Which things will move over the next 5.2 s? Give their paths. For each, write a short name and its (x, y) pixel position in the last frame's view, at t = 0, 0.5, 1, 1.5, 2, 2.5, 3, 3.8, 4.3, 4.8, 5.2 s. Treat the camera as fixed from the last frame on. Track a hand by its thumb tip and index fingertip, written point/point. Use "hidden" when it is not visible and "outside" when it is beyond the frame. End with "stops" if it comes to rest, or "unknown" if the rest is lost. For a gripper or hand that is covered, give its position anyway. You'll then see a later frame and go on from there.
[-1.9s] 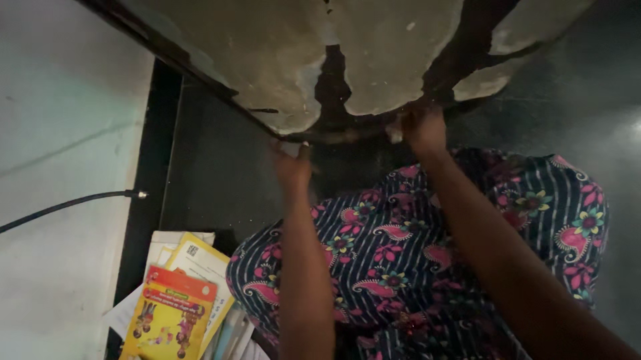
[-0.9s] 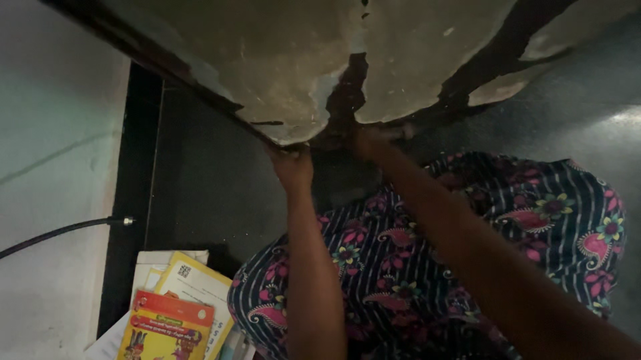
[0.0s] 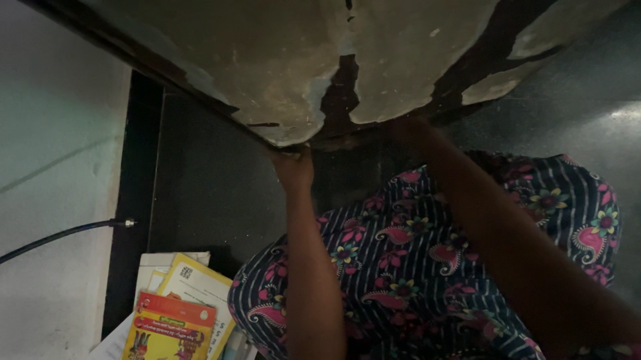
crumpled pale pink cloth: (390, 130) (410, 124) (403, 123) (388, 134) (399, 128) (410, 124) (397, 130) (392, 130) (372, 137) (356, 142) (356, 140)
left hand: (306, 144)/(261, 137) (308, 143)/(265, 139) (306, 144)/(270, 137) (307, 145)/(267, 142) (331, 161)/(323, 150) (330, 157)/(308, 150) (303, 149)/(288, 152) (304, 139)/(297, 139) (293, 142)/(284, 152) (296, 141)/(286, 148) (295, 141)/(292, 145)
right hand: (383, 132)/(381, 114) (409, 130)/(409, 107) (411, 134)/(412, 125) (394, 113)/(394, 101) (408, 130)/(410, 122) (407, 126)/(411, 118) (413, 133)/(417, 128) (389, 139)/(389, 128) (384, 144)/(378, 132) (356, 145)/(359, 131) (363, 146)/(360, 126)

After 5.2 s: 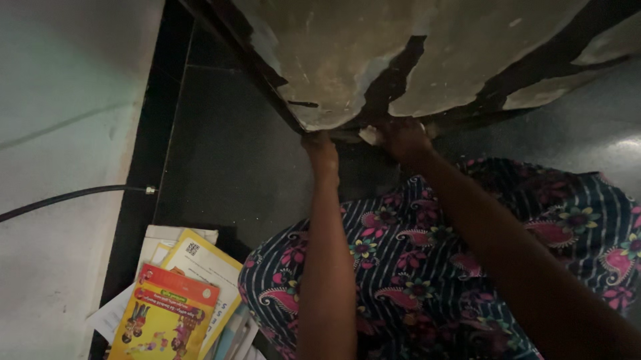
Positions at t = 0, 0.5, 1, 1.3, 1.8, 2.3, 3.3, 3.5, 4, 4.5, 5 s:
crumpled pale pink cloth: (378, 134) (413, 134) (411, 135) (399, 135) (382, 135) (408, 131) (424, 122) (420, 123) (359, 140) stops
left hand: (322, 124)/(315, 129) (320, 122)/(310, 125) (321, 123)/(310, 128) (322, 122)/(306, 129) (324, 118)/(311, 125) (322, 123)/(314, 122) (323, 120)/(306, 130) (325, 120)/(305, 130) (324, 121)/(308, 130) (324, 119)/(327, 122) (331, 121)/(318, 126)
right hand: (384, 141)/(384, 120) (411, 131)/(415, 116) (415, 136)/(410, 115) (404, 138)/(400, 114) (381, 140)/(381, 122) (410, 135)/(406, 110) (429, 128)/(432, 117) (422, 125)/(425, 115) (373, 160)/(367, 132) (363, 153)/(360, 128) (358, 148)/(365, 128)

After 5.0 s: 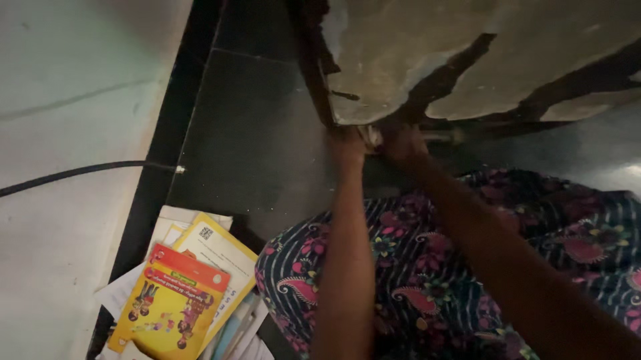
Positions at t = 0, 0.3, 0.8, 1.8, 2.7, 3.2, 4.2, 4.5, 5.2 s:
crumpled pale pink cloth: (373, 138) (358, 130) (355, 128) (412, 136) (373, 140) (345, 126) (380, 140) (382, 142) (381, 136)
left hand: (353, 116)/(339, 119) (340, 116)/(297, 118) (336, 114)/(313, 106) (351, 140)/(348, 141) (337, 128)/(321, 116) (333, 119)/(308, 114) (331, 137)/(321, 128) (330, 131)/(309, 116) (359, 135)/(355, 128)
right hand: (376, 146)/(385, 127) (361, 138)/(369, 121) (351, 139)/(356, 123) (430, 122)/(431, 107) (374, 125)/(377, 117) (340, 120)/(342, 113) (378, 136)/(379, 124) (374, 139)/(376, 128) (385, 143)/(386, 136)

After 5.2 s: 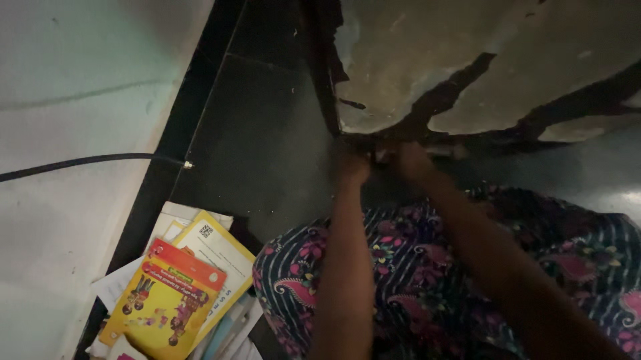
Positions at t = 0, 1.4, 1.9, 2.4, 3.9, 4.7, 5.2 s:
crumpled pale pink cloth: (385, 153) (357, 156) (360, 152) (388, 167) (399, 157) (397, 157) (422, 153)
left hand: (365, 151)/(361, 143) (354, 150)/(351, 143) (363, 151)/(352, 143) (390, 168)/(389, 169) (376, 166)/(379, 150) (383, 169)/(391, 158) (389, 170)/(390, 153)
right hand: (388, 161)/(390, 154) (411, 163)/(412, 156) (411, 160)/(411, 154) (413, 163)/(415, 152) (412, 168)/(410, 154) (411, 171)/(415, 164) (427, 158)/(424, 147)

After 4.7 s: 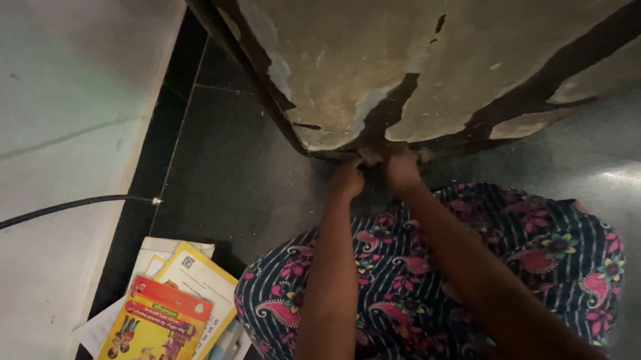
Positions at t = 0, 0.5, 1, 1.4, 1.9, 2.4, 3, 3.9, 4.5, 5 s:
crumpled pale pink cloth: (374, 156) (394, 149) (393, 148) (392, 149) (393, 148) (380, 154) (381, 156) (435, 152) (414, 159) (411, 160)
left hand: (359, 170)/(365, 158) (364, 170)/(363, 153) (364, 162)/(359, 148) (367, 159)/(364, 147) (365, 160)/(362, 157) (363, 162)/(365, 147) (359, 163)/(364, 149) (363, 163)/(364, 148) (364, 168)/(363, 152) (370, 174)/(356, 150)
right hand: (389, 168)/(392, 160) (400, 153)/(395, 143) (401, 153)/(399, 144) (400, 156)/(402, 143) (401, 155)/(404, 142) (389, 164)/(384, 151) (384, 165)/(381, 151) (430, 145)/(440, 133) (420, 164)/(422, 152) (419, 169)/(419, 162)

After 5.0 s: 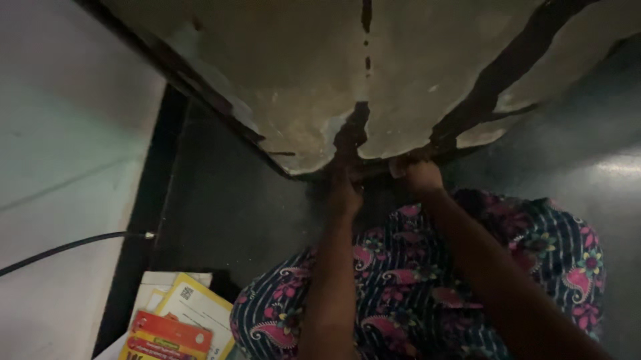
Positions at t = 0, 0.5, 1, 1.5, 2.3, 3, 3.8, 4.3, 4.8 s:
crumpled pale pink cloth: (401, 166) (404, 194) (472, 168) (329, 124) outside outside (213, 116) (159, 1) outside
left hand: (361, 185)/(344, 164) (372, 195)/(351, 176) (299, 178)/(285, 162) (262, 140)/(206, 118) (226, 153)/(247, 121) (227, 156)/(248, 125) (217, 157)/(228, 126) (292, 171)/(224, 115) (294, 165)/(234, 114)
right hand: (410, 174)/(409, 167) (402, 193)/(406, 191) (466, 178)/(478, 165) (317, 177)/(323, 125) outside outside (241, 152)/(204, 121) (194, 89)/(119, 17) outside

